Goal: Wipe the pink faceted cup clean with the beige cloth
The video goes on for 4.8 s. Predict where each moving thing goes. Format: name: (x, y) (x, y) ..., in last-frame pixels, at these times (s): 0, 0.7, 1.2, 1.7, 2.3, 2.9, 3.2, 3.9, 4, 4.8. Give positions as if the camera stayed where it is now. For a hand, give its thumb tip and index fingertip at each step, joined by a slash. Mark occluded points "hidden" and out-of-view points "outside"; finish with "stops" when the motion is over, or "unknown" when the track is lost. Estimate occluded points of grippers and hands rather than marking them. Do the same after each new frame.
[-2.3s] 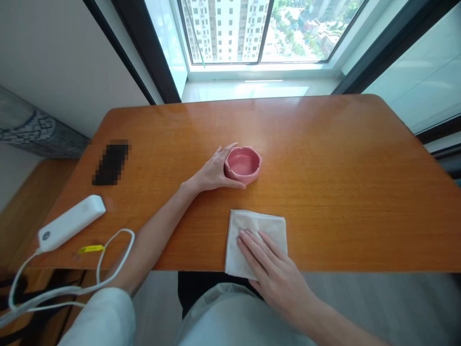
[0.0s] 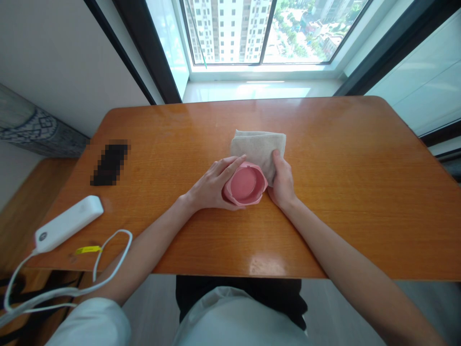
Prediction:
pink faceted cup: (246, 185) (246, 179) (229, 178) (227, 173) (245, 168) (244, 176) (247, 175) (246, 183) stops
beige cloth: (259, 152) (274, 149) (236, 159) (244, 167) (265, 169) (259, 186) (263, 188) (261, 187) (262, 186) (264, 184)
left hand: (244, 212)/(244, 156) (243, 203)/(244, 168) (241, 194)/(233, 150) (242, 198)/(232, 152) (244, 196)/(241, 155) (244, 200)/(243, 160) (244, 197)/(250, 171) (247, 212)/(242, 161) (247, 210)/(242, 160) (247, 213)/(248, 167)
right hand: (281, 149)/(255, 154) (288, 158)/(268, 159) (241, 182)/(234, 157) (237, 190)/(228, 183) (257, 159)/(251, 166) (260, 161)/(246, 172) (264, 157)/(253, 176) (264, 164)/(253, 188) (264, 162)/(254, 187) (266, 158)/(254, 180)

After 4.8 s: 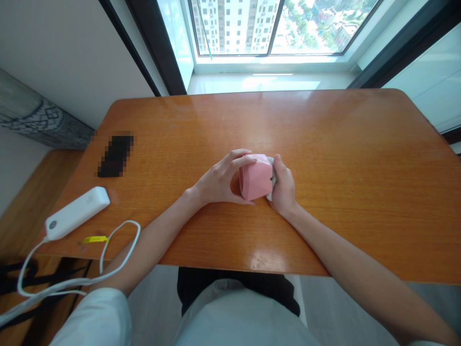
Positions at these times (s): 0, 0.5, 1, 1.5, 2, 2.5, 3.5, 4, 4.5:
beige cloth: (272, 179) (274, 180) (274, 177) (273, 168) (273, 175) (272, 183) (269, 188) (272, 183) (278, 173)
left hand: (253, 208)/(256, 161) (257, 209)/(256, 159) (259, 210)/(253, 157) (261, 204)/(251, 158) (249, 172)/(248, 160) (254, 198)/(266, 176) (256, 215)/(258, 164) (241, 187)/(255, 155) (242, 181)/(259, 157)
right hand: (276, 152)/(262, 175) (279, 151)/(260, 174) (277, 153)/(262, 178) (278, 154)/(261, 179) (268, 160)/(262, 187) (270, 151)/(261, 172) (271, 167)/(265, 196) (273, 158)/(269, 189) (277, 150)/(268, 174)

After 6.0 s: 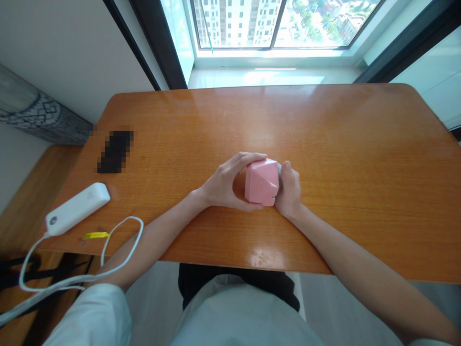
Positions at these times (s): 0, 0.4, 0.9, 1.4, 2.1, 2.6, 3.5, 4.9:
pink faceted cup: (261, 183) (250, 189) (251, 187) (256, 183) (268, 171) (267, 173) (264, 177) (259, 181)
beige cloth: (279, 172) (268, 187) (269, 188) (272, 189) (287, 166) (285, 167) (282, 169) (277, 174)
left hand: (261, 211)/(266, 159) (251, 187)/(261, 167) (238, 153)/(249, 146) (237, 166)/(251, 142) (252, 192)/(269, 160) (257, 192)/(271, 165) (260, 202)/(264, 161) (261, 200)/(254, 161)
right hand: (285, 160)/(270, 190) (265, 189)/(267, 206) (266, 177)/(266, 203) (272, 164)/(268, 196) (298, 133)/(261, 161) unknown

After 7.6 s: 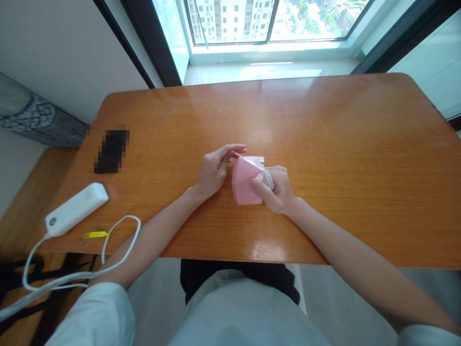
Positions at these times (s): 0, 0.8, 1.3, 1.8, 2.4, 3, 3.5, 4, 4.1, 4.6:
pink faceted cup: (248, 181) (261, 169) (262, 171) (260, 174) (253, 176) (258, 172) (259, 171) (259, 164) stops
beige cloth: (267, 178) (277, 182) (280, 167) (278, 174) (272, 177) (277, 177) (278, 177) (277, 162) (277, 161) (275, 153)
left hand: (236, 155)/(245, 149) (247, 178)/(256, 146) (254, 192)/(261, 157) (258, 203)/(257, 153) (253, 188)/(259, 162) (251, 198)/(260, 158) (252, 193)/(264, 166) (254, 181)/(267, 162) stops
right hand: (249, 181)/(269, 194) (269, 147)/(265, 166) (275, 137)/(258, 162) (278, 156)/(265, 179) (252, 180)/(271, 193) (269, 138)/(257, 165) (270, 131)/(251, 159) (270, 129)/(253, 143) stops

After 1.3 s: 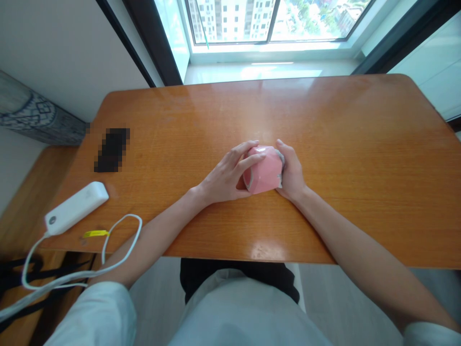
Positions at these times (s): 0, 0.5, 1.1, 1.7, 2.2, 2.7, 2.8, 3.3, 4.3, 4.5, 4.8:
pink faceted cup: (263, 170) (262, 174) (254, 175) (260, 171) (261, 171) (261, 164) (261, 163) (261, 161) (261, 162) stops
beige cloth: (282, 166) (279, 174) (273, 176) (278, 176) (280, 177) (278, 162) (279, 160) (276, 153) (277, 155) stops
left hand: (254, 192)/(263, 156) (259, 202)/(259, 153) (254, 187)/(260, 161) (252, 197)/(262, 157) (253, 192)/(266, 166) (255, 180)/(268, 162) (255, 180)/(269, 162) (253, 178)/(267, 161) (253, 181)/(267, 163) (254, 180)/(267, 163) (252, 185)/(262, 162)
right hand: (277, 137)/(260, 162) (280, 156)/(267, 179) (254, 179)/(272, 192) (271, 138)/(258, 164) (271, 130)/(253, 159) (272, 128)/(254, 142) (272, 130)/(255, 144) (271, 128)/(255, 144) (273, 127)/(254, 147) (275, 129)/(255, 147) (276, 138)/(254, 153)

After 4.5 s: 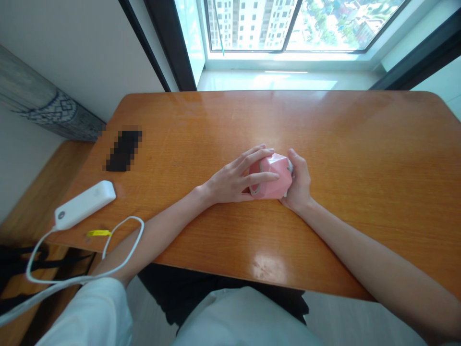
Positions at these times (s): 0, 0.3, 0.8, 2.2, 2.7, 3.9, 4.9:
pink faceted cup: (271, 177) (269, 179) (267, 184) (270, 179) (265, 186) (269, 184) (273, 180)
beige cloth: (290, 171) (288, 173) (286, 184) (291, 177) (285, 182) hidden (293, 190)
left hand: (261, 193)/(278, 179) (259, 197)/(272, 177) (264, 214)/(268, 166) (265, 198)/(278, 172) (265, 216)/(270, 164) (267, 213)/(271, 163) (264, 201)/(279, 172)
right hand: (289, 144)/(266, 160) (289, 153)/(265, 165) (284, 163)/(271, 183) (283, 147)/(269, 169) (269, 190)/(277, 200) (281, 174)/(274, 192) (280, 149)/(270, 172)

